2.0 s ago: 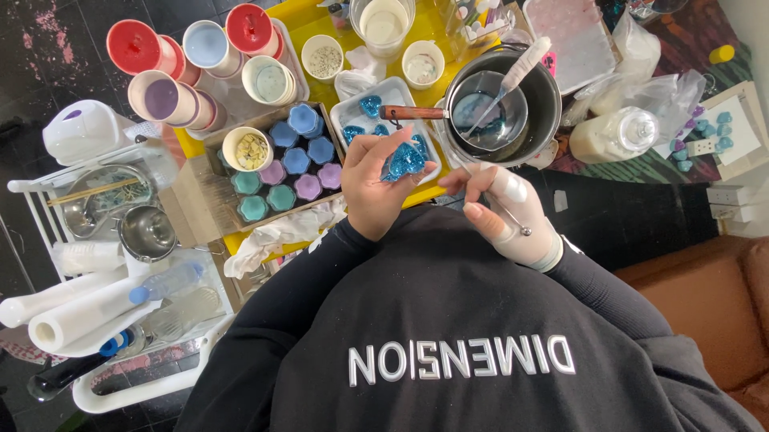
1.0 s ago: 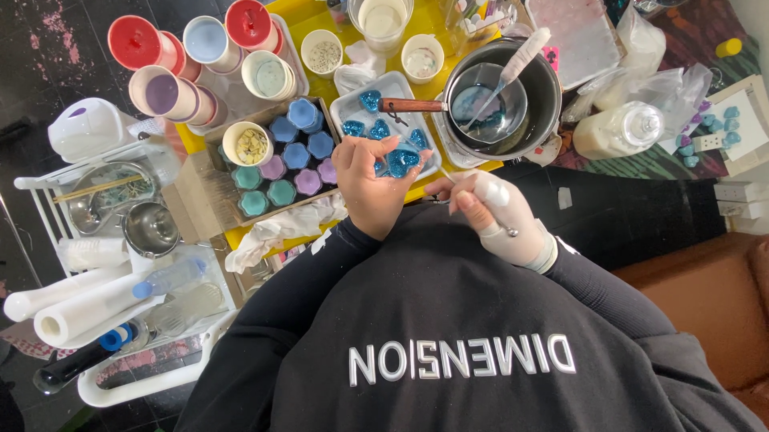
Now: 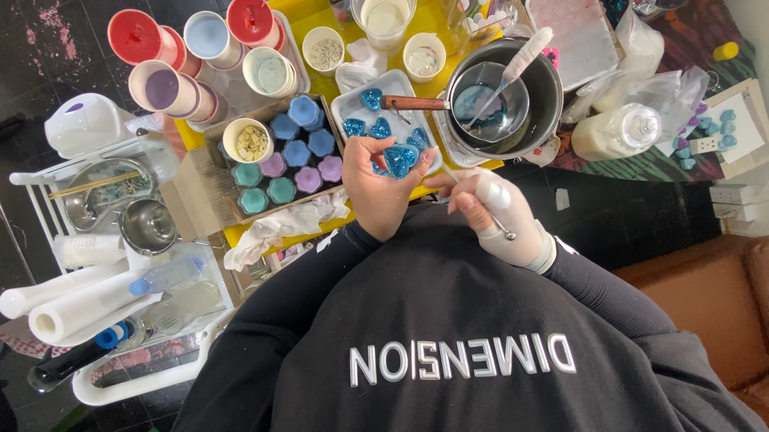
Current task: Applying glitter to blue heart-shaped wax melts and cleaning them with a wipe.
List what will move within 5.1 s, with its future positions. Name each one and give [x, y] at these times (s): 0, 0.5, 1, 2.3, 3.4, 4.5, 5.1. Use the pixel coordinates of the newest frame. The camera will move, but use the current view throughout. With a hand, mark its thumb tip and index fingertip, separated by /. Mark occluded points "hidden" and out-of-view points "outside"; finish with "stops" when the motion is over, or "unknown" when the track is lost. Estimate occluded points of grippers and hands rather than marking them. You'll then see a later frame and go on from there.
blue glitter heart wax melt: [400, 160] [396, 159] [398, 160] [406, 157] [416, 163] stops
long thin metal spoon with ball end: [458, 182] [458, 184] [455, 180] [454, 176] [471, 168] [460, 183] [473, 177]
left hand: [429, 158]/[388, 147] [429, 153]/[385, 146] [429, 155]/[385, 146] [430, 162]/[399, 135] [418, 187]/[404, 150] [412, 183]/[411, 145] [412, 185]/[411, 146]
right hand: [458, 201]/[454, 210] [459, 203]/[455, 209] [456, 207]/[456, 212] [450, 210]/[456, 217] [479, 192]/[470, 204] [469, 204]/[460, 216] [484, 191]/[465, 201]

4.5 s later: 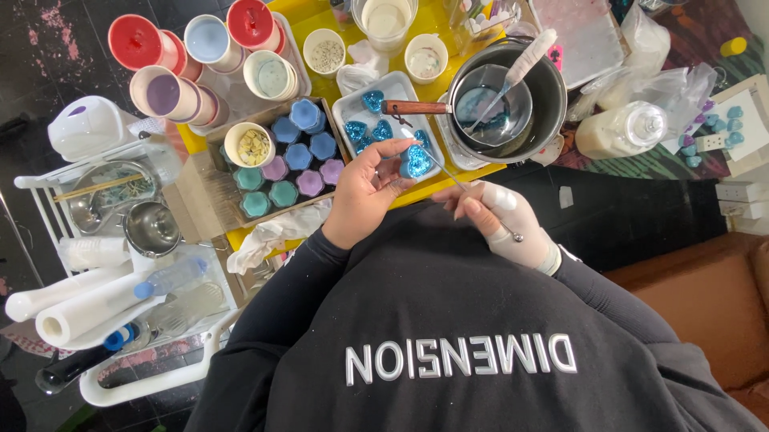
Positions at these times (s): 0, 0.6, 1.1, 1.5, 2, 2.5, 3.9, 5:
long thin metal spoon with ball end: [460, 184] [473, 177] [470, 176] [460, 185] [465, 184] [467, 180] [473, 177] [473, 175]
left hand: [412, 183]/[411, 145] [412, 185]/[411, 146] [410, 183]/[410, 146] [409, 186]/[411, 149] [412, 186]/[411, 151] [412, 187]/[409, 151] [411, 173]/[404, 153] [409, 175]/[402, 162]
right hand: [469, 205]/[461, 217] [484, 192]/[465, 201] [480, 189]/[462, 199] [466, 202]/[452, 213] [471, 204]/[454, 211] [476, 200]/[455, 209] [487, 193]/[466, 198] [481, 198]/[462, 200]

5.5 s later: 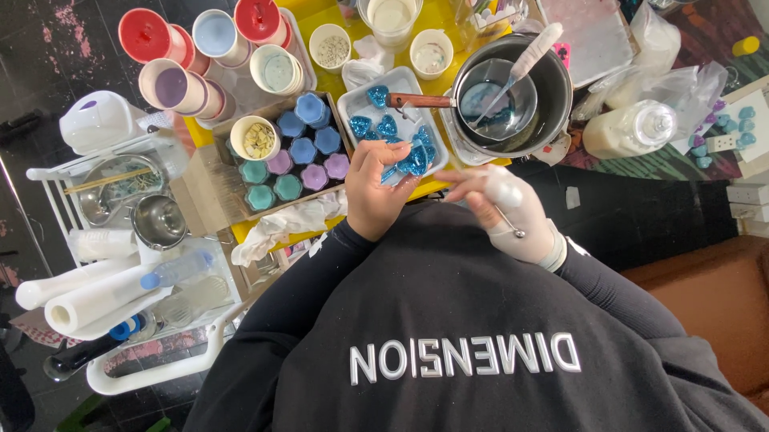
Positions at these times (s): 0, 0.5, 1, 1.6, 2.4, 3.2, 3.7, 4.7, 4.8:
blue glitter heart wax melt: [413, 161] [378, 150] [377, 145] [377, 145] [376, 144] [361, 112] [354, 101] [370, 148] [371, 149]
long thin metal spoon with ball end: [465, 180] [444, 161] [414, 148] [412, 151] [403, 146] [386, 127] [379, 109] [397, 163] [399, 166]
left hand: [415, 172]/[400, 154] [380, 160]/[371, 142] [372, 152]/[373, 138] [375, 156]/[371, 140] [376, 155]/[369, 139] [353, 121]/[361, 114] [345, 110]/[352, 97] [360, 145]/[369, 139] [360, 150]/[369, 143]
right hand: [471, 193]/[456, 193] [448, 179]/[430, 181] [417, 167]/[403, 162] [414, 170]/[401, 165] [401, 173]/[393, 164] [386, 148]/[381, 146] [376, 141]/[369, 135] [391, 182]/[388, 181] [401, 180]/[394, 180]

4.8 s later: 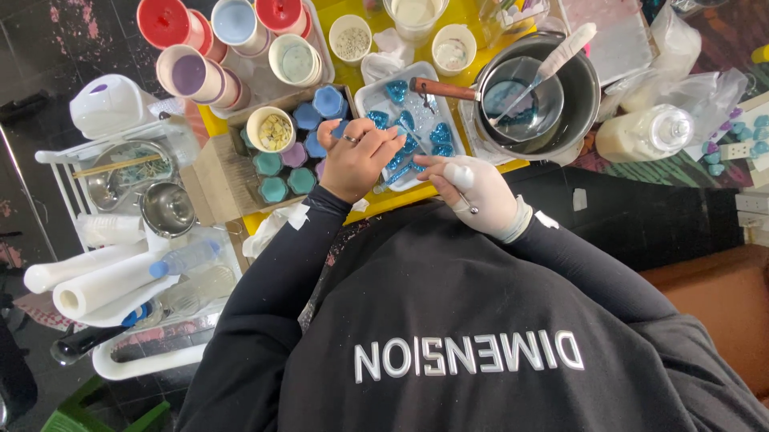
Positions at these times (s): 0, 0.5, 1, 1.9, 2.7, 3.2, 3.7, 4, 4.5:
blue glitter heart wax melt: [402, 144] [423, 163] [445, 160] [405, 158] [405, 148] [420, 123] [430, 115] [432, 113] [437, 108]
long thin metal spoon with ball end: [434, 162] [452, 178] [476, 188] [433, 156] [469, 158] [529, 185] [525, 191] [509, 193] [470, 185]
left hand: [391, 144]/[401, 138] [416, 161]/[423, 158] [441, 169]/[448, 169] [399, 152]/[410, 149] [402, 149]/[413, 146] [420, 145]/[422, 114] [427, 125]/[435, 101] [440, 125]/[434, 95] [397, 140]/[397, 120]
right hand: [435, 177]/[428, 176] [456, 200]/[450, 200] [486, 211]/[478, 205] [445, 170]/[430, 176] [473, 171]/[456, 173] [552, 194]/[528, 206] [544, 201]/[523, 214] [518, 208]/[501, 209] [475, 209]/[460, 198]

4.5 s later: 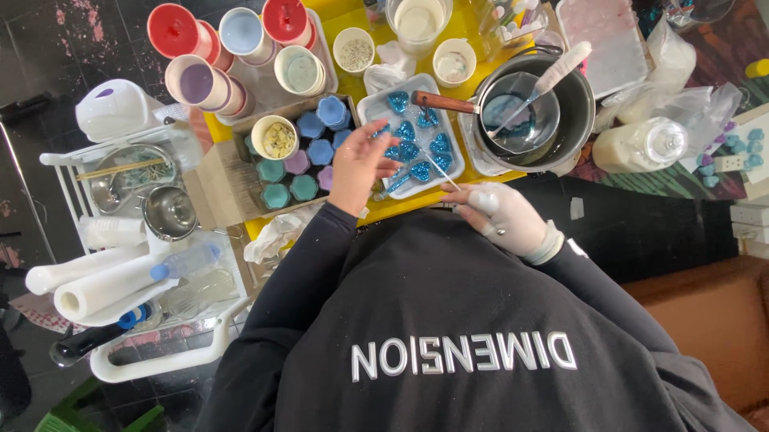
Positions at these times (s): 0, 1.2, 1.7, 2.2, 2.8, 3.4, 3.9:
long thin metal spoon with ball end: [457, 188] [473, 90] [480, 22] [483, 14] [480, 9] [440, 30] [440, 30]
left hand: [388, 143]/[388, 124] [320, 183]/[326, 176] [336, 179]/[341, 171] [334, 174]/[338, 165] [339, 176]/[343, 167] [274, 171]/[309, 170] [218, 207]/[265, 197]
right hand: [460, 212]/[447, 200] [472, 112]/[456, 101] outside outside/[485, 10] outside [383, 136]/[381, 126] [335, 218]/[314, 210]

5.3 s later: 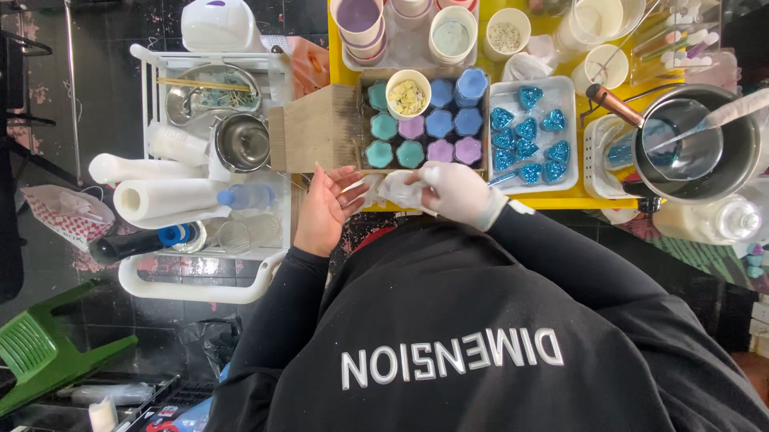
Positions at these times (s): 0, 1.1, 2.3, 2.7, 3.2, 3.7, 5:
white wipe: [402, 188] [482, 123] [388, 199] [493, 100] [487, 132] [479, 149] [492, 125]
left hand: [313, 167]/[350, 170] [353, 134]/[438, 145] [448, 164]/[462, 137] [457, 194]/[489, 154] [464, 188]/[451, 96] [463, 190]/[447, 92] [462, 222]/[486, 204]
right hand: [427, 196]/[407, 180] [491, 159]/[485, 132] [441, 189]/[417, 159] [515, 149]/[509, 102] [498, 180]/[485, 144] [502, 187]/[482, 155] [518, 168]/[499, 129]

